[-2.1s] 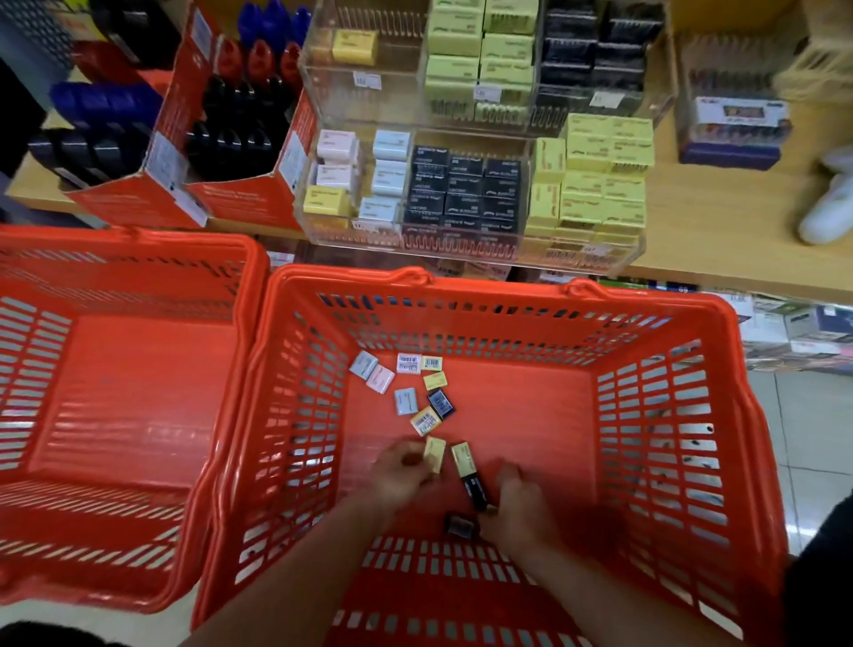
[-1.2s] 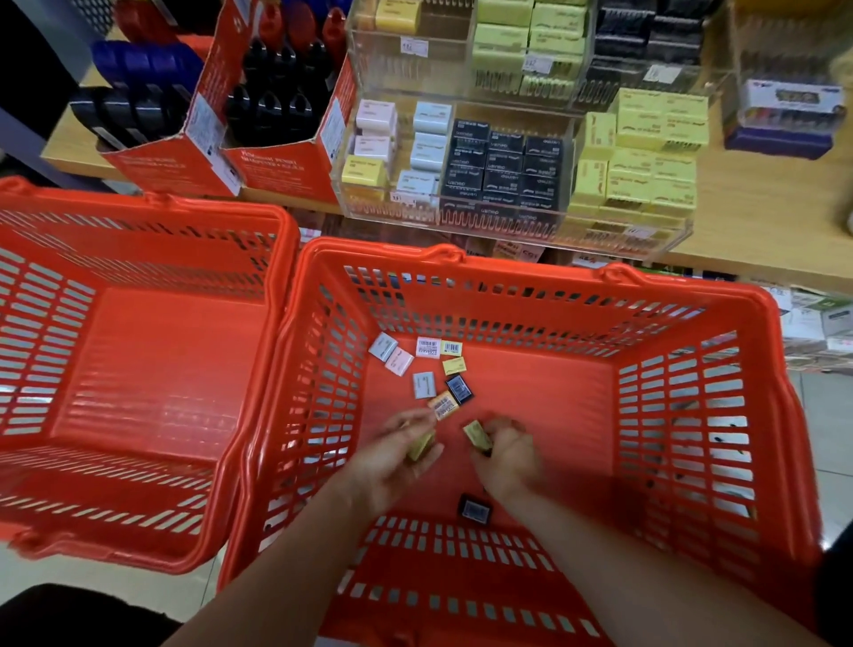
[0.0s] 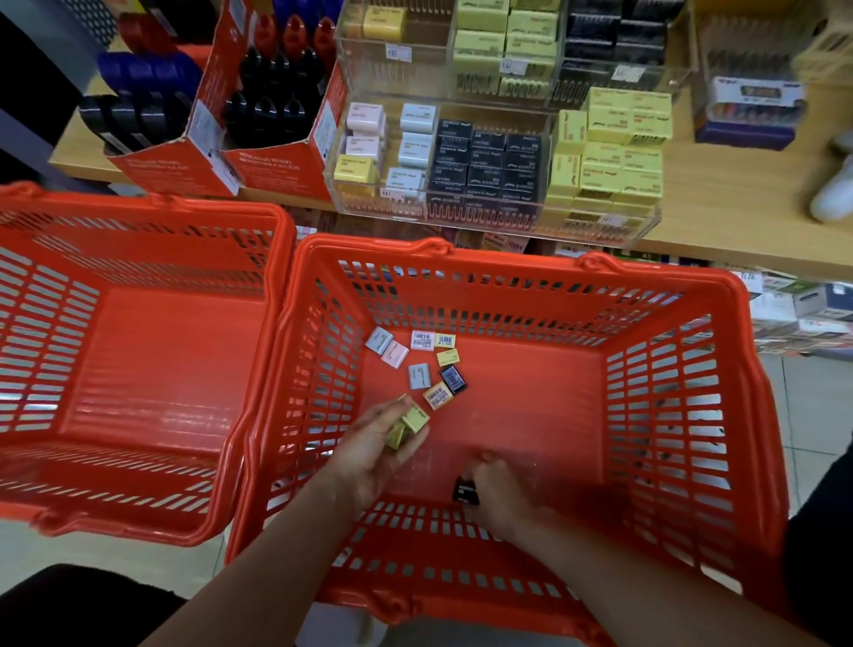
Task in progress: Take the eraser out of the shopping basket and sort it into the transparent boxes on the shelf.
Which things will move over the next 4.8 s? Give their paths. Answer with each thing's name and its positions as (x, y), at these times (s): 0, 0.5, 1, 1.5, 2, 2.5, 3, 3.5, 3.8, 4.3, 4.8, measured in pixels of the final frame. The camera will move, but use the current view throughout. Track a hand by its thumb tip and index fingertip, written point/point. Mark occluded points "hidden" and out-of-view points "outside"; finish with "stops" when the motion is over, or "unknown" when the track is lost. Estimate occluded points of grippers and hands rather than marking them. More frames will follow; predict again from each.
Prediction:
pale green eraser: (397, 434) (396, 423) (428, 316) (497, 184) (508, 99) (511, 47) (501, 68) (475, 59) (483, 69) (488, 75) (509, 48)
pale green eraser: (414, 419) (415, 409) (454, 311) (556, 161) (548, 88) (563, 37) (556, 57) (534, 43) (537, 51) (543, 57) (567, 22)
black eraser: (498, 430) (518, 382) (555, 292) outside outside outside outside outside outside outside outside
black eraser: (467, 491) (462, 490) (500, 290) (666, 22) outside outside outside hidden hidden hidden hidden
left hand: (415, 399)/(416, 402) (415, 391)/(414, 393) (471, 280)/(459, 273) (602, 68)/(594, 108) (583, 26)/(587, 43) (590, 62)/(577, 21) (574, 77)/(576, 30) (555, 51)/outside (557, 71)/(554, 18) (560, 102)/(556, 2) (591, 68)/outside
right hand: (468, 499)/(465, 474) (454, 491)/(459, 466) (490, 312)/(501, 288) (615, 99)/(701, 14) (611, 41)/outside (660, 17)/outside outside (605, 11)/outside (605, 42)/outside (644, 3)/outside (582, 46)/(569, 46)

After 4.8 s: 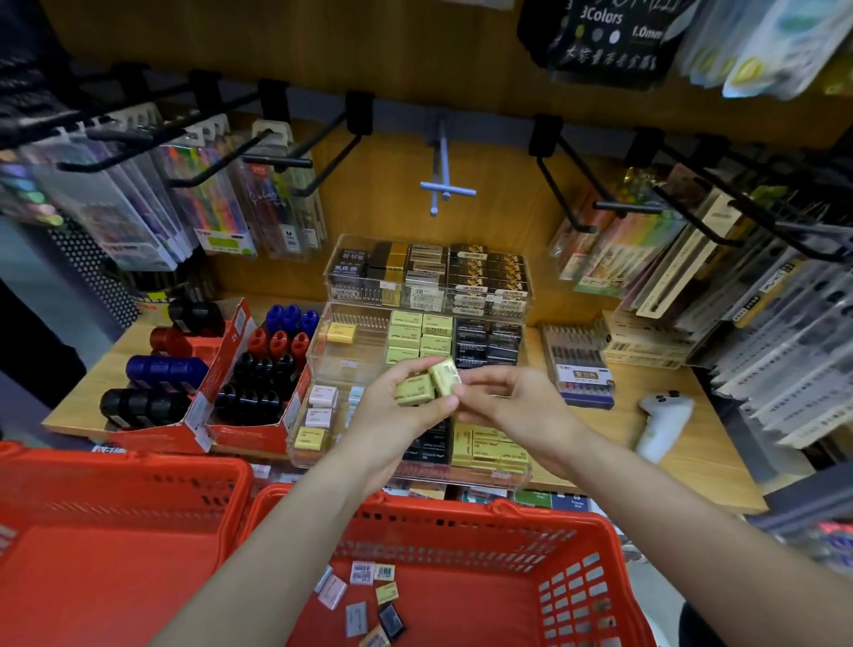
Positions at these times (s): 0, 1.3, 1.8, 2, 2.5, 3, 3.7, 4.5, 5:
pale green eraser: (413, 390) (382, 357) (374, 347) (394, 345) (404, 345) stops
pale green eraser: (445, 378) (405, 354) (438, 345) (437, 349) (436, 349) (436, 351) (432, 351) hidden hidden
left hand: (460, 404)/(451, 359) (400, 370)/(400, 350) (383, 360)/(379, 337) (400, 360)/(399, 333) (396, 355)/(401, 334) (411, 355)/(404, 336) (403, 355)/(403, 341) (482, 396)/(484, 348) (497, 390)/(486, 340)
right hand: (455, 389)/(450, 382) (403, 377)/(392, 337) (441, 354)/(446, 331) (442, 357)/(444, 333) (435, 353)/(444, 335) (438, 359)/(444, 344) (436, 355)/(443, 348) (510, 359)/(502, 336) (514, 350)/(503, 327)

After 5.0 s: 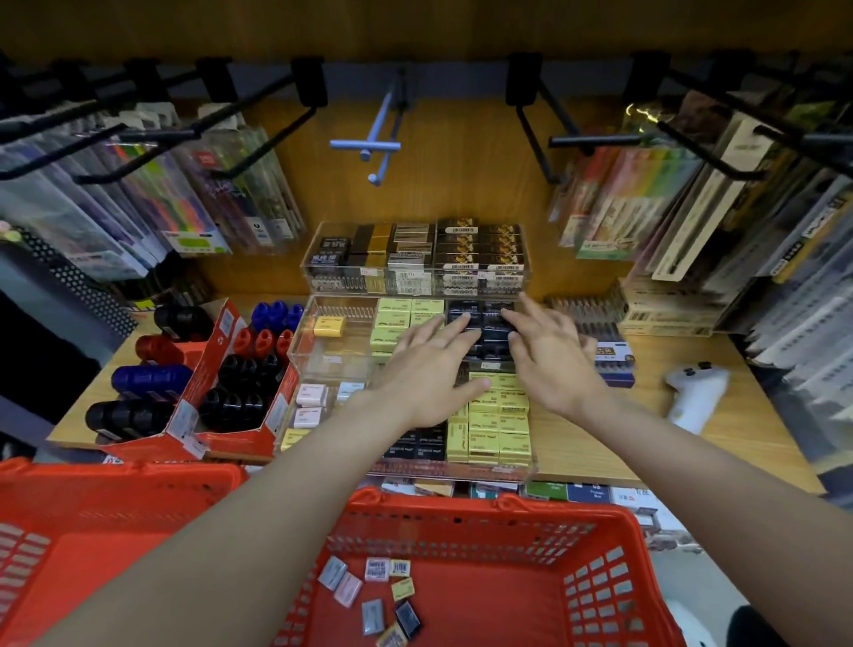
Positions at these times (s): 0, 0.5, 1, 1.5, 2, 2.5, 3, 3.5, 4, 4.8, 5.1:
black eraser: (408, 618) (408, 618) (408, 618) (405, 612) (415, 643) (425, 585) (476, 456) (503, 335) (474, 335) hidden hidden
orange-yellow eraser: (392, 636) (392, 636) (392, 636) (392, 636) (399, 617) (363, 556) (381, 456) (407, 371) (390, 350) (326, 320) (325, 318)
left hand: (492, 377)/(480, 321) (425, 423)/(437, 405) (333, 632)/(342, 621) outside/(361, 638) (393, 629)/(389, 612) (370, 564)/(379, 557) (388, 454)/(392, 437) (417, 388)/(411, 358) (397, 369)/(393, 336) (281, 371)/(288, 326) (282, 373)/(288, 327)
right hand: (510, 331)/(499, 305) (512, 374)/(497, 371) (430, 644)/(425, 605) outside/(388, 639) (402, 627)/(401, 632) (426, 574)/(403, 567) (481, 474)/(479, 443) (508, 330)/(518, 318) (466, 348)/(470, 306) (331, 324)/(338, 312) (332, 325)/(335, 307)

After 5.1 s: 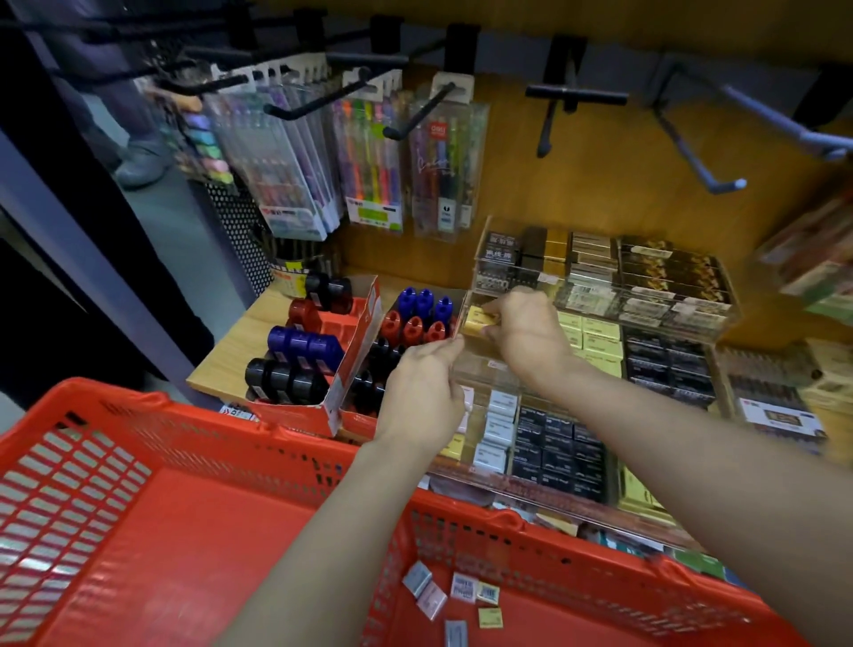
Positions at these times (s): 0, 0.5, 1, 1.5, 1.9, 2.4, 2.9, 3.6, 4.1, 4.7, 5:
small yellow eraser: (490, 618) (490, 618) (490, 618) (491, 631) (559, 633) (646, 526) (628, 486) (641, 483) stops
small yellow eraser: (488, 594) (488, 594) (513, 604) (547, 619) (586, 636) (774, 575) (696, 479) (701, 493) (718, 515) (718, 515) hidden
left hand: (445, 369)/(456, 321) (474, 431)/(481, 411) outside/(433, 645) outside outside/(570, 616) (651, 538)/(639, 500) (620, 471)/(625, 455) (637, 479)/(631, 463) (677, 501)/(632, 462) (654, 523)/(622, 478) (508, 610)/(520, 612)
right hand: (487, 327)/(489, 308) (543, 384)/(522, 374) outside/(483, 585) outside/(488, 612) (593, 627)/(552, 622) (778, 593)/(770, 563) (688, 492)/(695, 463) (691, 502)/(691, 468) (693, 516)/(703, 480) (708, 522)/(719, 497) outside/(588, 633)

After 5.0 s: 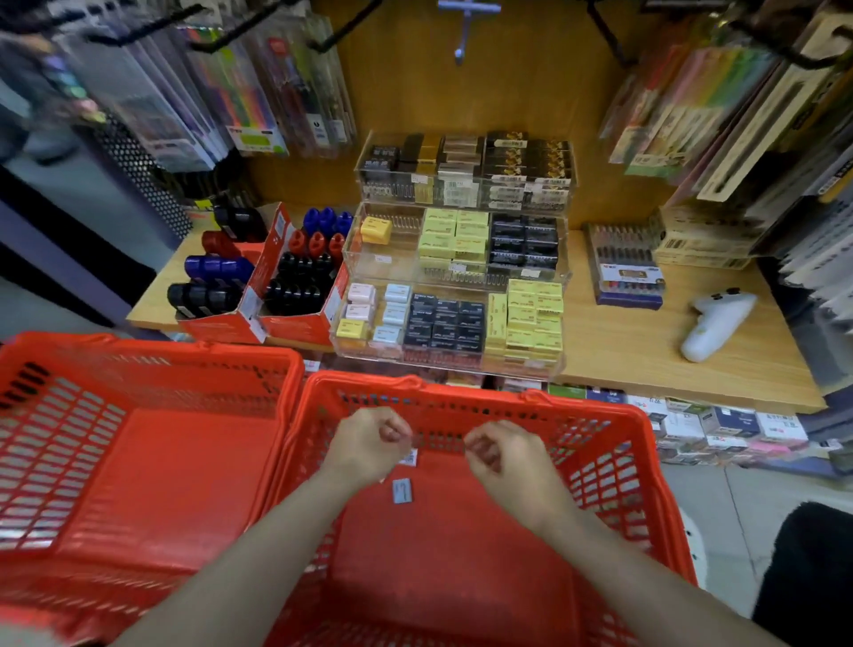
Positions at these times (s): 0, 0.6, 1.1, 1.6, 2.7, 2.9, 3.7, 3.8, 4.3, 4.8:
light blue eraser: (365, 455) (365, 455) (365, 455) (365, 455) (364, 448) (379, 474) (384, 390) (385, 371) (385, 230) (370, 253)
light blue eraser: (401, 490) (401, 497) (367, 497) (361, 510) hidden hidden hidden hidden hidden hidden
pink eraser: (380, 471) (380, 471) (380, 471) (380, 471) (361, 504) (358, 515) (367, 406) (366, 384) (343, 273) (330, 260)
pink eraser: (409, 458) (409, 458) (396, 474) (381, 493) (350, 512) (346, 524) (332, 435) (334, 414) (320, 307) (312, 295)
left hand: (406, 442)/(412, 439) (368, 496)/(373, 487) (365, 491)/(372, 489) (377, 465)/(388, 475) (368, 489)/(372, 498) (367, 500)/(370, 508) (370, 404)/(364, 417) (369, 379)/(369, 394) (326, 260)/(339, 281) (313, 248)/(326, 265)
right hand: (471, 457)/(464, 445) (407, 500)/(402, 484) (405, 504)/(399, 454) (377, 511)/(388, 470) (397, 480)/(355, 447) (391, 471)/(372, 459) (384, 414)/(372, 374) (384, 399)/(375, 352) (372, 245)/(384, 216) (384, 254)/(385, 242)

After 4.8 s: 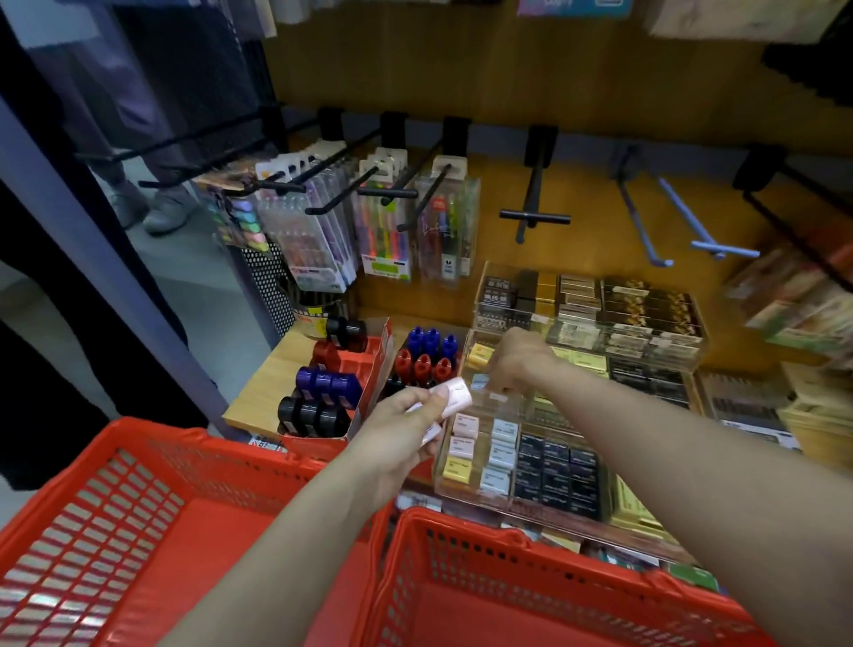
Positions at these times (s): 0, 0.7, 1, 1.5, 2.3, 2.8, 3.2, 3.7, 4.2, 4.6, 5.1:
light blue eraser: hidden hidden hidden (425, 402) (442, 398) (475, 396) (473, 354) (481, 382) (479, 383) (484, 386) (516, 338)
pink eraser: (453, 396) (461, 399) (468, 399) (509, 367) (514, 392) stops
pink eraser: (431, 431) (439, 435) (443, 436) (449, 401) (472, 396) (559, 375) (572, 372) (602, 348) (619, 363) (565, 366) hidden
left hand: (446, 389)/(454, 406) (452, 390)/(464, 409) (461, 389)/(475, 406) (459, 407)/(449, 384) (478, 395)/(468, 384) (486, 408)/(483, 382) (480, 358)/(472, 346) (483, 383)/(481, 376) (476, 362)/(481, 365) (488, 375)/(502, 384) (505, 339)/(510, 327)
right hand: (495, 384)/(494, 370) (494, 364)/(472, 351) (473, 406)/(462, 383) (515, 365)/(516, 358) (516, 368)/(507, 361) (549, 373)/(547, 373) (567, 357)/(550, 359) (601, 329)/(575, 334) (616, 342)/(594, 340) (549, 366)/(540, 344) (525, 351)/(528, 323)

